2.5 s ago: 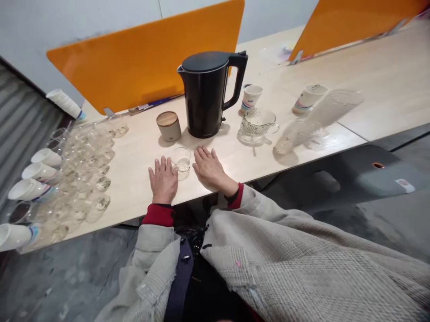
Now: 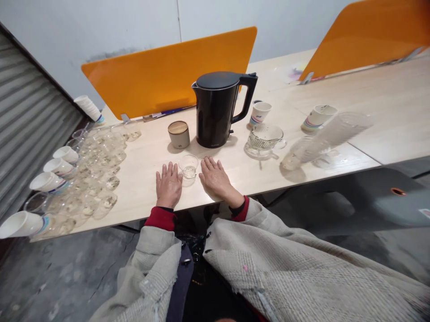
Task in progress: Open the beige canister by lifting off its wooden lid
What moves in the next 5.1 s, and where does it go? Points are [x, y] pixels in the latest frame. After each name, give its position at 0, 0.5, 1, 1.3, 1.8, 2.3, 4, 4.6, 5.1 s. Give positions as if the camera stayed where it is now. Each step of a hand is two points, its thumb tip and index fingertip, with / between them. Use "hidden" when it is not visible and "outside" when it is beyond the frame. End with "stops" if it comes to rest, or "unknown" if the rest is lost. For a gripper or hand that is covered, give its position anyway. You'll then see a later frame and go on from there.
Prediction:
small metal spoon: hidden hidden hidden [262, 139] [201, 154] [190, 165] [264, 139] [273, 141] [273, 141]
right hand: [201, 173]/[202, 161] [200, 173]/[202, 160] [274, 138]/[288, 126] [275, 135]/[265, 139] [215, 141]/[213, 147] [190, 152]/[194, 160] [277, 129]/[271, 134] [207, 164]/[205, 155] [203, 169]/[200, 158]

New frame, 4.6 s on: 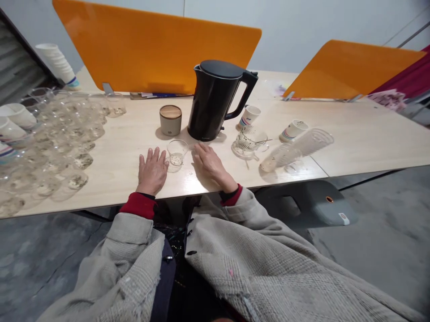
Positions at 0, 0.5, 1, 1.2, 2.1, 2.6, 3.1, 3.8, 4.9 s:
right hand: [196, 155]/[194, 146] [190, 159]/[189, 149] [190, 160]/[189, 150] [190, 160]/[189, 150] [190, 160]/[189, 150] [190, 161]/[189, 150] [190, 161]/[189, 150] [191, 160]/[189, 151] [171, 154]/[178, 140]

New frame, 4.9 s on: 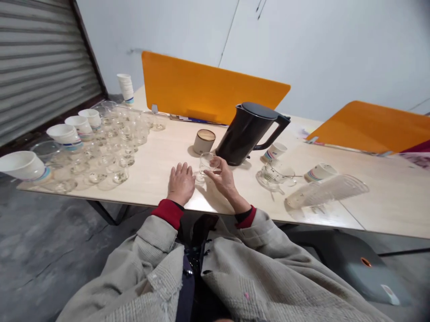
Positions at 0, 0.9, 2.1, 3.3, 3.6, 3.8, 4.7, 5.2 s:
clear plastic cup with tea: [208, 166] [159, 132] [160, 126] stops
clear plastic cup: hidden hidden hidden [350, 184] [351, 183] [364, 180] [206, 164] [206, 164]
right hand: [203, 168]/[210, 157] [161, 135]/[166, 126] [162, 136]/[167, 124] [319, 192]/[313, 191] [337, 189]/[327, 188] [348, 181]/[337, 182] [211, 166]/[204, 164] [201, 134]/[207, 124]

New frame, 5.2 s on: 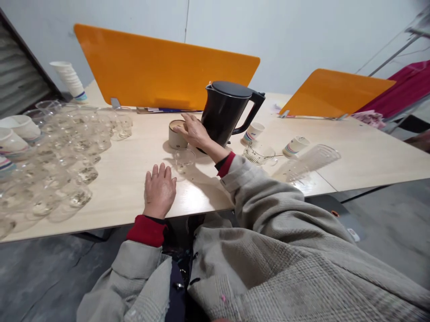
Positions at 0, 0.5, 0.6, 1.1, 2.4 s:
beige canister: [177, 137] [184, 129] [192, 129] [197, 189] [185, 185]
round wooden lid: [177, 125] [186, 117] [197, 114] [202, 177] [224, 176]
left hand: [172, 178]/[169, 167] [173, 179]/[170, 168] [173, 179]/[171, 168] [178, 183]/[176, 169] [191, 198]/[180, 169]
right hand: [173, 128]/[179, 116] [178, 123]/[187, 109] [189, 121]/[199, 103] [192, 186]/[196, 165] [217, 177]/[224, 165]

